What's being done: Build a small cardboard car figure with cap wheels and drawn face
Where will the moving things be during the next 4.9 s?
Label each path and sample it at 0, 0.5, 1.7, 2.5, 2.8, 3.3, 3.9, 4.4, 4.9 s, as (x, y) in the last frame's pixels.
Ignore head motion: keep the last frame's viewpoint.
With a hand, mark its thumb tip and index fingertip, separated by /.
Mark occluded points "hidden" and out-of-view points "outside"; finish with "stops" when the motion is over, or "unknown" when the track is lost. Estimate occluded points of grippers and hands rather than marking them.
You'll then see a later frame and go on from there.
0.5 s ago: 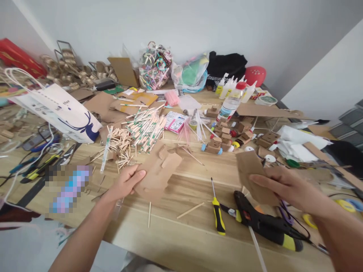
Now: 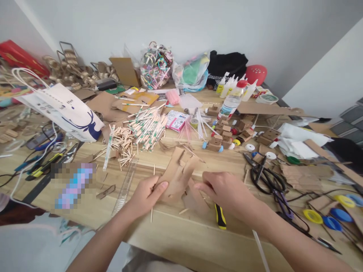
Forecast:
large brown cardboard piece: (178, 176) (184, 191) (169, 180) (178, 212) (195, 202) (176, 181) (176, 163) (176, 162) (186, 180)
left hand: (167, 181)/(155, 194) (173, 206)/(169, 218) (156, 170)/(162, 174) (175, 205)/(174, 211) (189, 212)/(189, 206) (167, 190)/(169, 183) (180, 173)/(173, 176) (178, 172)/(171, 175) (190, 191)/(183, 195)
right hand: (190, 182)/(204, 190) (195, 187)/(201, 198) (209, 182)/(214, 193) (187, 228)/(188, 226) (197, 225)/(197, 212) (220, 190)/(219, 209) (191, 173)/(186, 175) (206, 168)/(203, 175) (196, 170)/(190, 171)

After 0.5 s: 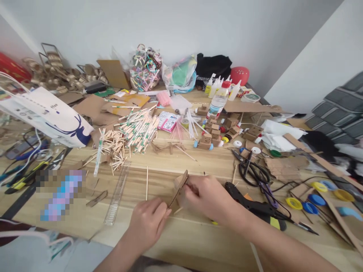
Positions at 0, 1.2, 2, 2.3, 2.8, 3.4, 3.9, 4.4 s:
large brown cardboard piece: (179, 191) (164, 181) (174, 213) (190, 201) (170, 182) (169, 164) (169, 163) (180, 180)
left hand: (165, 207)/(163, 219) (147, 172)/(153, 175) (167, 205)/(167, 211) (181, 211)/(182, 205) (158, 191)/(162, 184) (172, 173)/(166, 176) (170, 173)/(164, 176) (182, 190)/(176, 195)
right hand: (187, 185)/(193, 196) (201, 180)/(206, 191) (181, 228)/(181, 225) (190, 223)/(190, 210) (210, 187)/(210, 205) (182, 172)/(178, 175) (197, 166)/(194, 174) (187, 169)/(181, 170)

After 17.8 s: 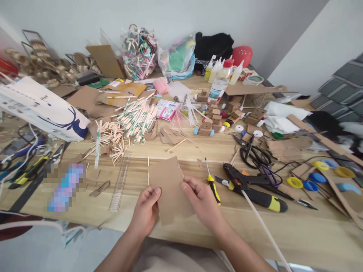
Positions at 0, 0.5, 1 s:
large brown cardboard piece: (170, 189) (180, 206) (170, 196)
left hand: (163, 188)/(162, 194) (172, 196)/(175, 208) (157, 175)/(164, 187)
right hand: (177, 180)/(174, 185) (183, 191)/(188, 206) (173, 181)/(180, 196)

